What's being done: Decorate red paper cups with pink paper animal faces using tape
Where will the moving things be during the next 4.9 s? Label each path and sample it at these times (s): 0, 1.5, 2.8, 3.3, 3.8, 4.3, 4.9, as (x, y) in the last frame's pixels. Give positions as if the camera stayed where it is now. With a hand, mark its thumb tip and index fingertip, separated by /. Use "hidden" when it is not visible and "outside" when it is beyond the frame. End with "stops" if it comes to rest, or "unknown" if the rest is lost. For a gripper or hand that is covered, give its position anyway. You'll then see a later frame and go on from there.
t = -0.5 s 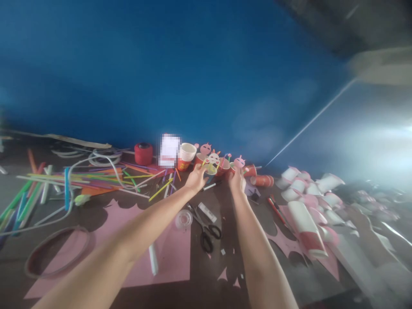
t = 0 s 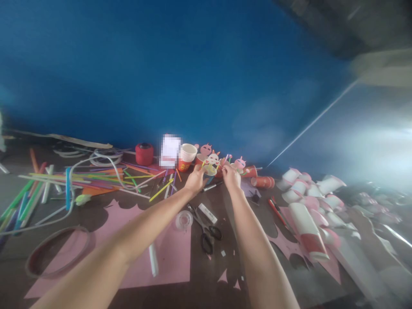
red paper cup with pink animal face: (250, 173) (251, 172) (233, 184) (234, 183) (234, 180) stops
right hand: (225, 169)/(222, 168) (251, 169)/(255, 167) (236, 190)/(239, 188) (233, 190)/(247, 178) (230, 187)/(239, 183) (229, 185)/(237, 182) (234, 191)/(242, 186)

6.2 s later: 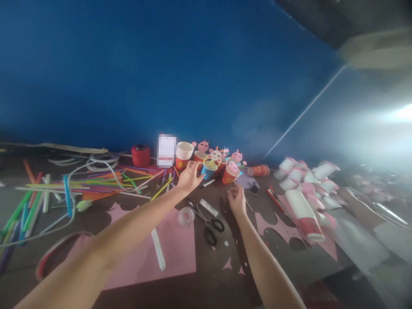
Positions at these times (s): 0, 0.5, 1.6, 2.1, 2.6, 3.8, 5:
white glue stick: (158, 249) (158, 249) (158, 249) (158, 249) (158, 249) (158, 249) (188, 243)
small flat white case: (209, 207) (209, 207) (209, 207) (209, 207) (209, 207) (231, 209) (242, 199)
left hand: (203, 174)/(202, 164) (158, 206)/(159, 194) (116, 296)/(139, 258) unknown
right hand: (230, 191)/(234, 184) (228, 194)/(230, 186) (217, 195)/(214, 196) unknown

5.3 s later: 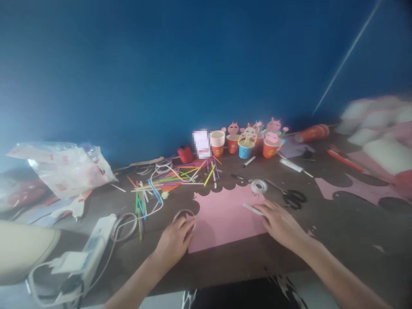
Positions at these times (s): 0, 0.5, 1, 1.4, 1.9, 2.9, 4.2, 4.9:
small clear tape roll: (259, 186) (259, 186) (259, 186) (261, 189) (264, 190) (215, 203) stops
white glue stick: (255, 210) (261, 208) (278, 199) (289, 214) stops
large thin tape ring: (183, 221) (159, 219) stops
left hand: (192, 231)/(197, 221) (206, 233)/(211, 215) (215, 240)/(222, 218) (220, 241)/(225, 219) (227, 240)/(228, 219) (220, 241)/(226, 227) (219, 239)/(226, 227) (224, 233)/(222, 203)
right hand: (268, 216)/(250, 207) (273, 215)/(262, 206) (270, 197)/(268, 187) (261, 190)/(258, 178) (265, 193)/(260, 182) (220, 209)/(214, 192) (219, 210)/(217, 197) (227, 214)/(220, 192)

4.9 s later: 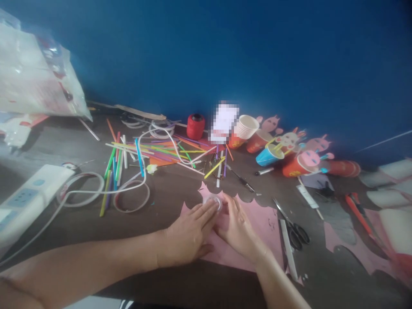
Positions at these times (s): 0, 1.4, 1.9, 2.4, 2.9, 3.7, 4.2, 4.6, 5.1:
small clear tape roll: (214, 203) (219, 223) stops
black and white pen: (243, 181) (243, 181) (243, 181) (243, 181) (236, 172) (237, 172) (242, 178) (238, 188) (248, 206)
left hand: (209, 246)/(221, 211) (216, 281)/(225, 231) (215, 284)/(224, 233) (215, 282)/(223, 236) (215, 277)/(222, 235) (214, 273)/(221, 234) (213, 273)/(221, 234) (214, 275)/(221, 235) (220, 264)/(223, 230)
right hand: (220, 224)/(222, 195) (221, 260)/(225, 237) (221, 264)/(224, 246) (234, 251)/(235, 244) (237, 178)/(239, 176) (242, 188)/(239, 189) (242, 187)/(238, 191) (235, 190)/(230, 193) (248, 215)/(241, 215)

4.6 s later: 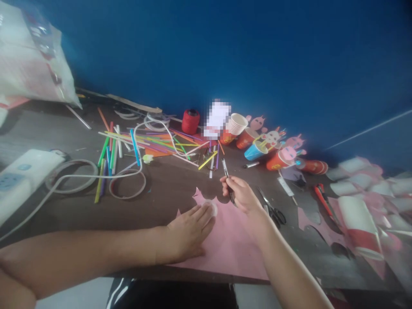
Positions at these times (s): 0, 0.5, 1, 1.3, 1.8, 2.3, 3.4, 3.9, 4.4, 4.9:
black and white pen: (228, 179) (237, 193) (236, 222) (241, 231) (311, 227) (216, 178) (223, 181) (207, 181) (199, 182) (208, 178)
left hand: (207, 252)/(213, 218) (213, 241)/(216, 213) (215, 233)/(214, 217) (216, 231)/(211, 220) (215, 231)/(210, 218) (212, 239)/(208, 222) (206, 243)/(206, 232) (208, 246)/(208, 232) stops
right hand: (226, 178)/(222, 181) (238, 195)/(232, 196) (223, 223)/(220, 223) (234, 228)/(226, 232) (313, 217)/(295, 220) (214, 175)/(212, 184) (227, 176)/(221, 181) (204, 180)/(204, 190) (196, 182)/(198, 192) (205, 176)/(206, 185)

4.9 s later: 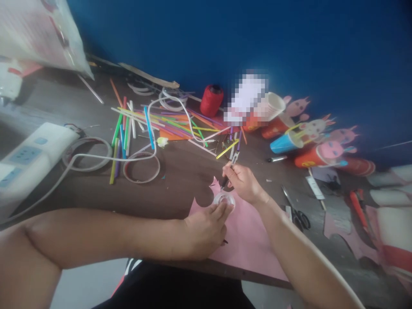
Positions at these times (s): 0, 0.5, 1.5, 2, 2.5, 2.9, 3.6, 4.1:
small clear tape roll: (225, 203) (224, 201) (229, 202) (235, 207) (238, 211) (241, 213) stops
black and white pen: (230, 171) (251, 180) (263, 221) (260, 239) (236, 254) (228, 251) (213, 227) (208, 225)
left hand: (223, 241)/(221, 223) (225, 241)/(221, 222) (230, 237)/(221, 222) (237, 234)/(233, 220) (244, 230)/(239, 219) (247, 230)/(235, 224) unknown
right hand: (225, 167)/(225, 177) (249, 176)/(243, 183) (258, 216)/(251, 213) (252, 235)/(248, 231) (232, 247)/(227, 239) (228, 247)/(220, 241) (218, 240)/(211, 223) (212, 236)/(209, 218)

